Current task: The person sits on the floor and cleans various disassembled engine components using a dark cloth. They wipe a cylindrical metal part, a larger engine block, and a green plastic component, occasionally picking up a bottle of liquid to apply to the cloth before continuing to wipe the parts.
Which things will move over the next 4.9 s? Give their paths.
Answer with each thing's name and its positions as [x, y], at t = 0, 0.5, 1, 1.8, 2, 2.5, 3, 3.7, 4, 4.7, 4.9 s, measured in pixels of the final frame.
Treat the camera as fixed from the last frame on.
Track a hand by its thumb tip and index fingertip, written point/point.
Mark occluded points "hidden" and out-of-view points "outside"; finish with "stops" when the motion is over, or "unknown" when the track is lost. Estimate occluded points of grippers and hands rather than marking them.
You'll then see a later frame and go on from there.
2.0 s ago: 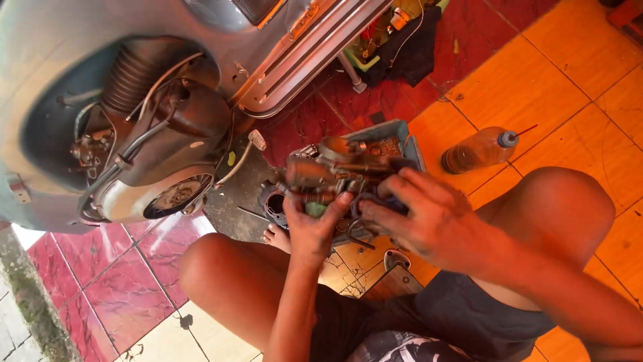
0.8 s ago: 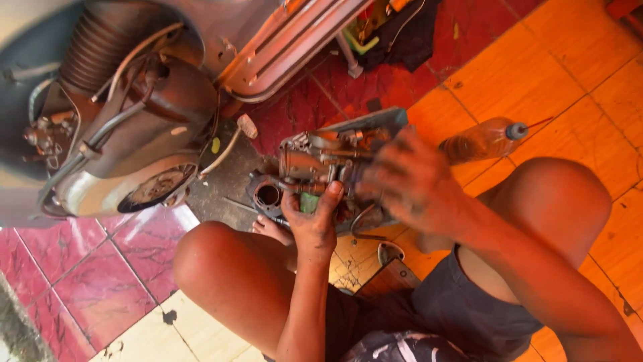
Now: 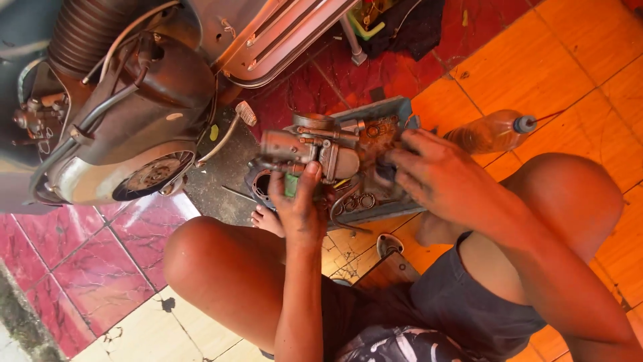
metal carburetor with green ring: [311, 154] [320, 160] [330, 182] [325, 184] [323, 183] [315, 181] [310, 167] [310, 170] [322, 174] [326, 186] [327, 194]
dark wiping cloth: [384, 166] [380, 155] [372, 187] [390, 193] [384, 207] [368, 192] [370, 189] [366, 206] [393, 186] [357, 225] [359, 218]
left hand: [317, 159]/[303, 161] [324, 171]/[314, 175] [306, 182]/[326, 145] [303, 179]/[290, 159] [306, 160]/[314, 133] [296, 170]/[298, 149] [280, 158]/[301, 142] [275, 162]/[315, 140] [297, 178]/[320, 139] [299, 188]/[304, 164] [291, 192]/[288, 176]
right hand: [400, 176]/[395, 160] [376, 189]/[366, 176] [381, 211]/[360, 202] [385, 180]/[372, 180] [382, 188]/[367, 177] [359, 205]/[345, 175] [371, 186]/[350, 172] [358, 198]/[349, 181] [378, 184]/[374, 167] [359, 240]/[331, 229] [371, 223]/[352, 223]

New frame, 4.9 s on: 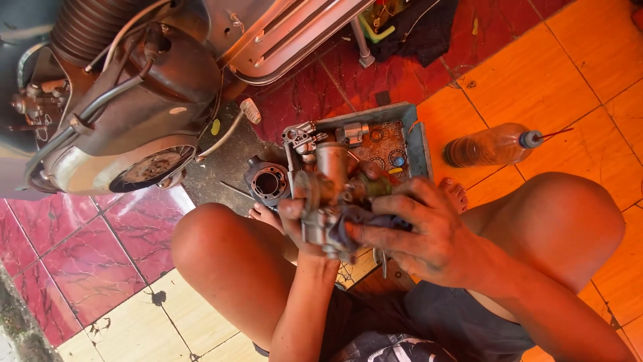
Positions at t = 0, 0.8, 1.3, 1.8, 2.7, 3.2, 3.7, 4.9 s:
metal carburetor with green ring: [330, 196] [312, 195] [313, 196] [331, 192] [312, 204] [335, 212] [332, 187] [347, 179]
dark wiping cloth: [364, 225] [360, 219] [343, 227] [417, 179] [382, 225] [394, 218] [382, 161] [392, 167]
left hand: [293, 192]/[290, 175] [286, 196]/[260, 198] [287, 197]/[273, 196] [299, 200]/[296, 191] [306, 213]/[320, 192] [311, 216]/[331, 190] [291, 186]/[333, 162] [326, 169]/[325, 157]
right hand: [376, 231]/[357, 230] [367, 233]/[352, 220] [364, 234]/[345, 234] [435, 169]/[438, 146] [368, 249]/[360, 249] [379, 210]/[380, 194] [385, 182]/[369, 142] [398, 146]/[387, 164]

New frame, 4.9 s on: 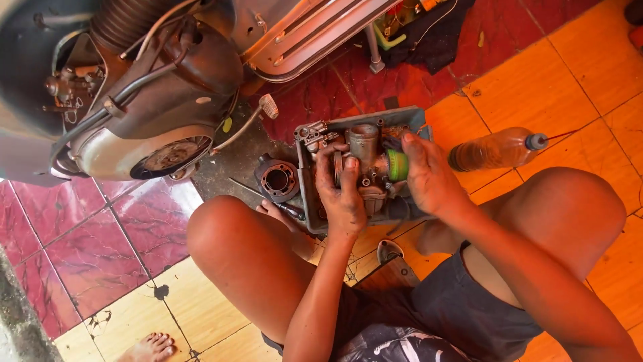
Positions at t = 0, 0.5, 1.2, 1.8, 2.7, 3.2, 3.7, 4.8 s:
metal carburetor with green ring: [368, 167] [365, 177] [357, 141] [369, 162] [364, 159] [381, 177] [377, 181] [380, 174]
dark wiping cloth: [407, 161] [421, 237] [370, 167] [371, 179] [436, 164] [427, 135] [427, 206] [421, 159]
left hand: [349, 156]/[347, 146] [335, 171]/[339, 150] [339, 171]/[339, 153] [362, 171]/[362, 151] [368, 165]/[338, 140] [365, 167]/[359, 142] [361, 157]/[356, 146] [350, 162]/[358, 158]
right hand: [414, 140]/[402, 159] [420, 175]/[401, 176] [378, 202]/[367, 171] [391, 183]/[375, 165] [477, 113]/[466, 112] [415, 125]/[382, 137] [409, 150]/[420, 168] [401, 163]/[427, 153]

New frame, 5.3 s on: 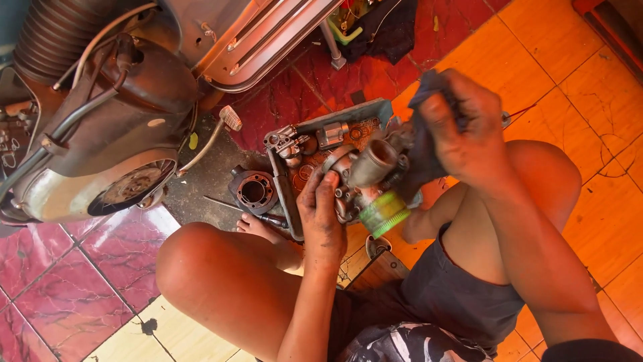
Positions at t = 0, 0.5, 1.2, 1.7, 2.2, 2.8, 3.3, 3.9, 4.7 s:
metal carburetor with green ring: [367, 183] [326, 169] [319, 157] [330, 180] [333, 177] [345, 198] [353, 229] [338, 230] [356, 234]
dark wiping cloth: [427, 136] [374, 208] [429, 136] [431, 138] [389, 192] [409, 218] [417, 229] [443, 209] [417, 236]
left hand: [334, 167]/[343, 156] [287, 157]/[299, 160] [289, 168]/[299, 149] [342, 193]/[290, 176] [340, 183]/[311, 162] [353, 213]/[326, 176] [354, 243]/[338, 205] [313, 236]/[316, 192] [361, 231]/[358, 204]
right hand: [429, 91]/[418, 106] [360, 177]/[356, 182] [445, 108]/[456, 89] [456, 106]/[455, 93] [392, 166]/[384, 147] [396, 215]/[367, 200] [407, 240]/[386, 236] [471, 229]/[449, 207] [404, 247]/[406, 233]

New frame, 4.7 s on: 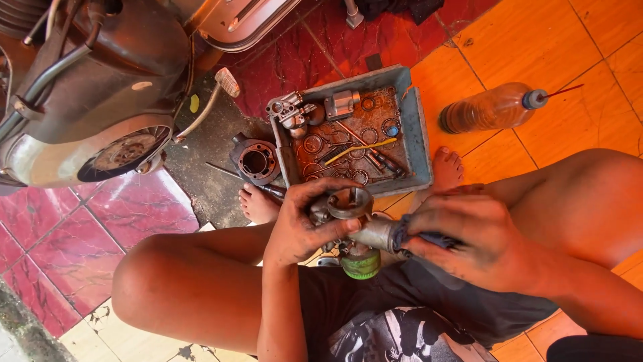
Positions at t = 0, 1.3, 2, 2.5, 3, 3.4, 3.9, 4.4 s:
metal carburetor with green ring: [355, 226] [365, 206] [372, 217] [367, 206] [350, 198] [374, 224] [357, 208] [374, 228]
dark wiping cloth: [422, 237] [429, 232] [429, 236] [411, 159] [418, 211] [444, 226] [443, 167] [444, 241]
left hand: [360, 224]/[359, 192] [379, 214]/[358, 174] [386, 235]/[370, 187] [382, 213]/[365, 175] [356, 204]/[334, 167] [387, 248]/[360, 201] [371, 228]/[343, 183] [372, 266]/[363, 208]
right hand: [406, 248]/[409, 232] [416, 211]/[430, 197] [404, 230]/[416, 219] [428, 217]/[422, 212] [411, 237]/[417, 183] [450, 218]/[442, 201] [435, 236]/[428, 208] [459, 222]/[435, 202]

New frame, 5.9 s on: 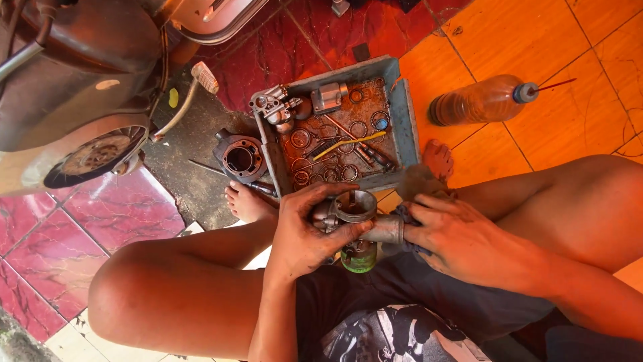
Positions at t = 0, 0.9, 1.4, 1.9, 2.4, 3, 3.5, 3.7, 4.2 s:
metal carburetor with green ring: [357, 225] [355, 239] [364, 227] [363, 208] [341, 176] [328, 174] [330, 172] [330, 168] [322, 170]
dark wiping cloth: [414, 201] [442, 155] [400, 221] [408, 239] [452, 186] [372, 207] [379, 220] [378, 237] [390, 182]
left hand: [370, 229]/[360, 190] [366, 232]/[364, 207] [385, 241]/[369, 200] [379, 244]/[344, 171] [308, 190]/[310, 153] [281, 174]/[304, 150] [345, 205]/[311, 151] [344, 199]/[321, 154] [322, 187]/[310, 156]
right hand: [411, 245]/[410, 239] [424, 250]/[406, 243] [404, 233]/[395, 211] [393, 212]/[371, 201] [494, 199]/[492, 195] [374, 226]/[375, 210] [373, 224]/[372, 219] [376, 222]/[366, 219] [398, 200]/[394, 196]

